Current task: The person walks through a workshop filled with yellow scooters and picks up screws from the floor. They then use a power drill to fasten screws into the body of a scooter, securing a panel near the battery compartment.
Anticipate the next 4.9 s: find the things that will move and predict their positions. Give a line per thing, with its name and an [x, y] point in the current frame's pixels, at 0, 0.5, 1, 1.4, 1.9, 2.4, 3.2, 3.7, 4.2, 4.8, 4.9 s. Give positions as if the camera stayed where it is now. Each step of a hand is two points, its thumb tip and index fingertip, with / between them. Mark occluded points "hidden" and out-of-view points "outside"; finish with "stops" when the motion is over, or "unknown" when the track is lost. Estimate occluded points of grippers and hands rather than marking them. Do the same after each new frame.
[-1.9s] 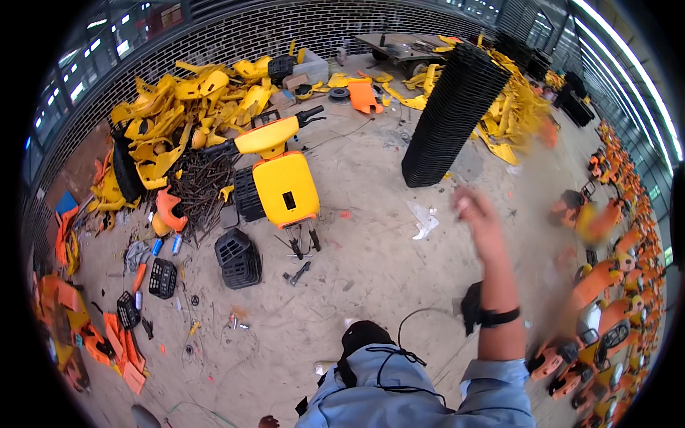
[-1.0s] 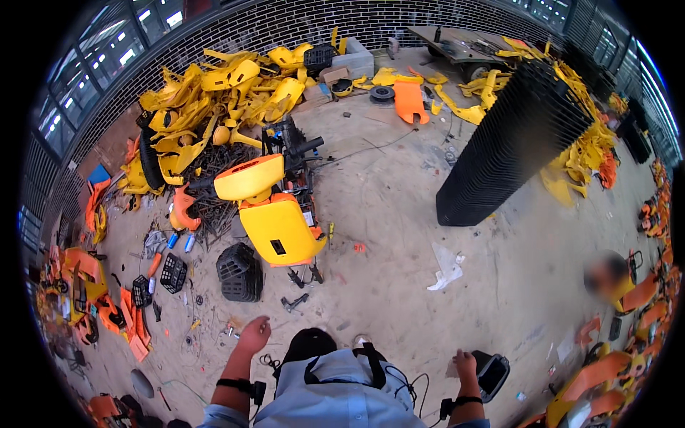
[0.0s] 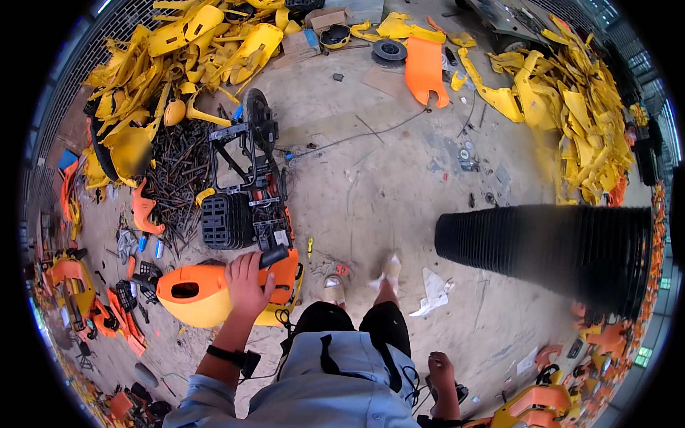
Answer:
partly dismantled yellow and orange scooter with handlebar cover: [257, 257] [269, 254] [270, 258] [271, 257] [269, 254] [272, 257] [328, 220] [317, 213] [316, 214] [287, 237] [287, 237]
left hand: [270, 275]/[257, 253] [260, 277]/[251, 274] [251, 290]/[247, 286] [305, 301]/[305, 296] [334, 287]/[333, 289] [331, 334]/[318, 326] [427, 350]/[422, 350] [409, 376]/[406, 374] [416, 374]/[413, 373] outside outside
right hand: [431, 359]/[433, 355] [455, 278]/[452, 279] [455, 224]/[454, 226] [427, 190]/[426, 188] [359, 305]/[352, 294] [361, 291]/[361, 289] [440, 165]/[436, 164] [375, 127]/[367, 123] [374, 127]/[346, 117] [293, 221]/[276, 190] [295, 228]/[275, 187]

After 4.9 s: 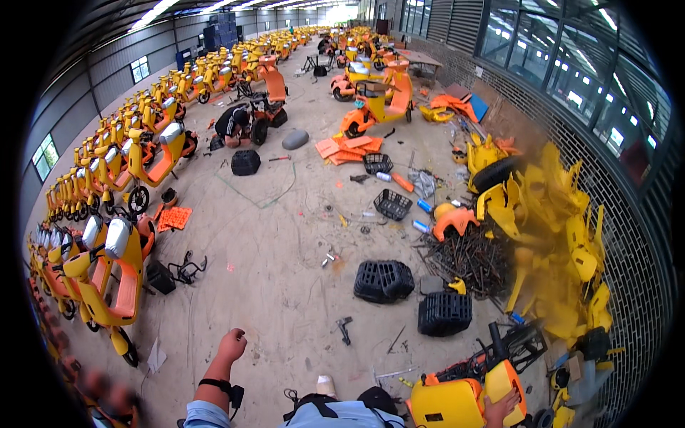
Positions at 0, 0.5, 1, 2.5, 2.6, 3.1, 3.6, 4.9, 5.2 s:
left hand: [244, 339]/[243, 335] [273, 360]/[270, 355] [315, 309]/[317, 306] [389, 337]/[391, 338] [380, 340]/[381, 341] [387, 337]/[389, 336] [392, 334]/[393, 334] [395, 335]/[392, 338] [399, 330]/[400, 339]
right hand: [488, 399]/[516, 388] [484, 393]/[515, 386] [484, 398]/[511, 391] [407, 354]/[408, 357] [406, 353]/[406, 356] [400, 351]/[408, 354] [398, 343]/[409, 348] [405, 345]/[408, 345] [393, 336]/[397, 333]

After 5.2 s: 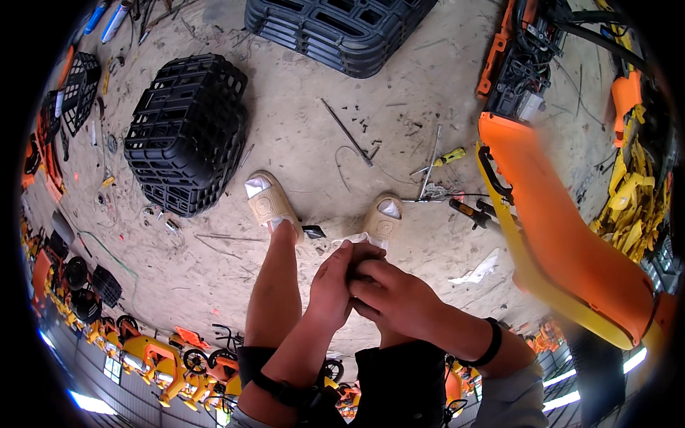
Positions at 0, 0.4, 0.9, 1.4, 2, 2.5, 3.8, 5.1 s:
handful of small black screws: [381, 219] [353, 271] hidden hidden hidden hidden outside hidden
left hand: [344, 244]/[373, 249] [341, 254]/[363, 262] [328, 266]/[353, 274] [313, 264]/[340, 273] [305, 265]/[332, 272] [323, 268]/[347, 273] [290, 427]/outside outside
right hand: [359, 301]/[356, 291] [383, 155]/[388, 155] [363, 153]/[371, 152] [364, 131]/[373, 127] [361, 124]/[367, 118] [367, 129]/[373, 124] outside [484, 368]/[488, 362]

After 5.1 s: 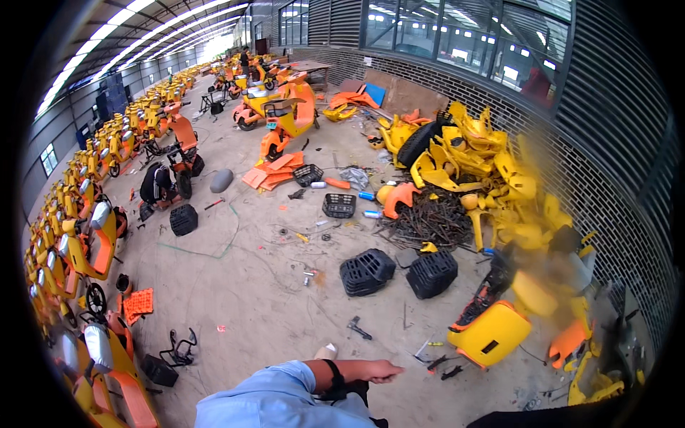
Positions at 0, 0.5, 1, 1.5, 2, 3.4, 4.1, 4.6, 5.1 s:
left hand: [403, 368]/[391, 377] [352, 339]/[347, 332] outside unknown

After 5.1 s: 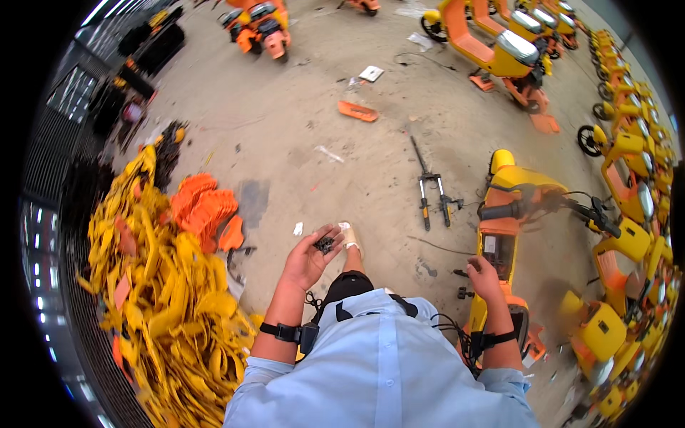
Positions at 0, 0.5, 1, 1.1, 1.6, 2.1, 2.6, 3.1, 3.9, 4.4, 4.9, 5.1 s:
handful of small black screws: [324, 245] [368, 130] [400, 80] [414, 74] [502, 98] [529, 91] [531, 92] [469, 100] [430, 227] hidden hidden hidden
left hand: [315, 233]/[331, 226] [373, 117]/[379, 125] [410, 72]/[411, 81] [425, 67]/[426, 76] [509, 96]/[508, 104] [537, 92]/[535, 101] [541, 94]/[536, 103] [484, 104]/[471, 114] [428, 248]/[419, 244] [484, 273]/[472, 273] [513, 306]/[501, 309] [520, 301]/[510, 305]
right hand: [469, 266]/[471, 260] [503, 205]/[515, 196] [506, 213]/[529, 226] [506, 214]/[529, 227] [502, 217]/[522, 233] [539, 148]/[556, 159] [530, 84]/[538, 89] [465, 95]/[469, 101] [394, 231]/[393, 238] [457, 305]/[458, 308] [503, 316]/[509, 313] [512, 312]/[518, 307]

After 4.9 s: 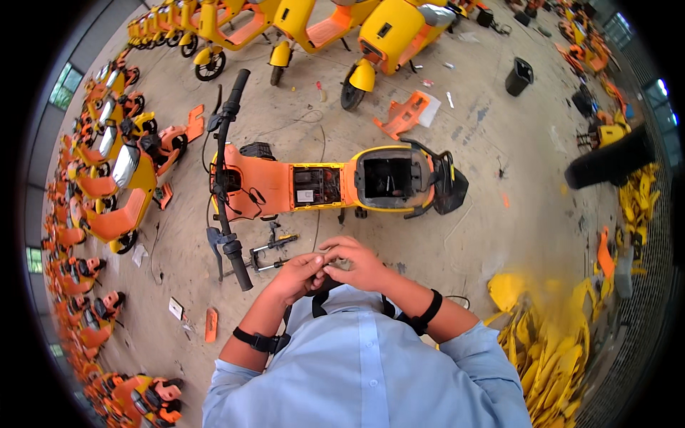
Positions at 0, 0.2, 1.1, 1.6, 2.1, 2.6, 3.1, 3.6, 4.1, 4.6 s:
grey and black cordless drill: hidden hidden hidden hidden [393, 183] [399, 160] [341, 197] [336, 203] [335, 200] [324, 208]
left hand: [320, 256]/[327, 267] [316, 245]/[323, 253] [303, 246]/[311, 250] [316, 256]/[323, 260] [304, 208]/[312, 212] [282, 191]/[288, 194] [282, 223]/[287, 227] [300, 199]/[306, 201] [302, 196]/[309, 199] [298, 205]/[303, 208]
right hand: [331, 271]/[328, 262] [328, 254]/[323, 244] [376, 177]/[369, 182] [383, 177]/[375, 179] [401, 179]/[396, 189] [391, 170]/[384, 155] [333, 211]/[333, 202] [330, 210]/[332, 200] [331, 207]/[331, 202] [321, 215]/[323, 212]

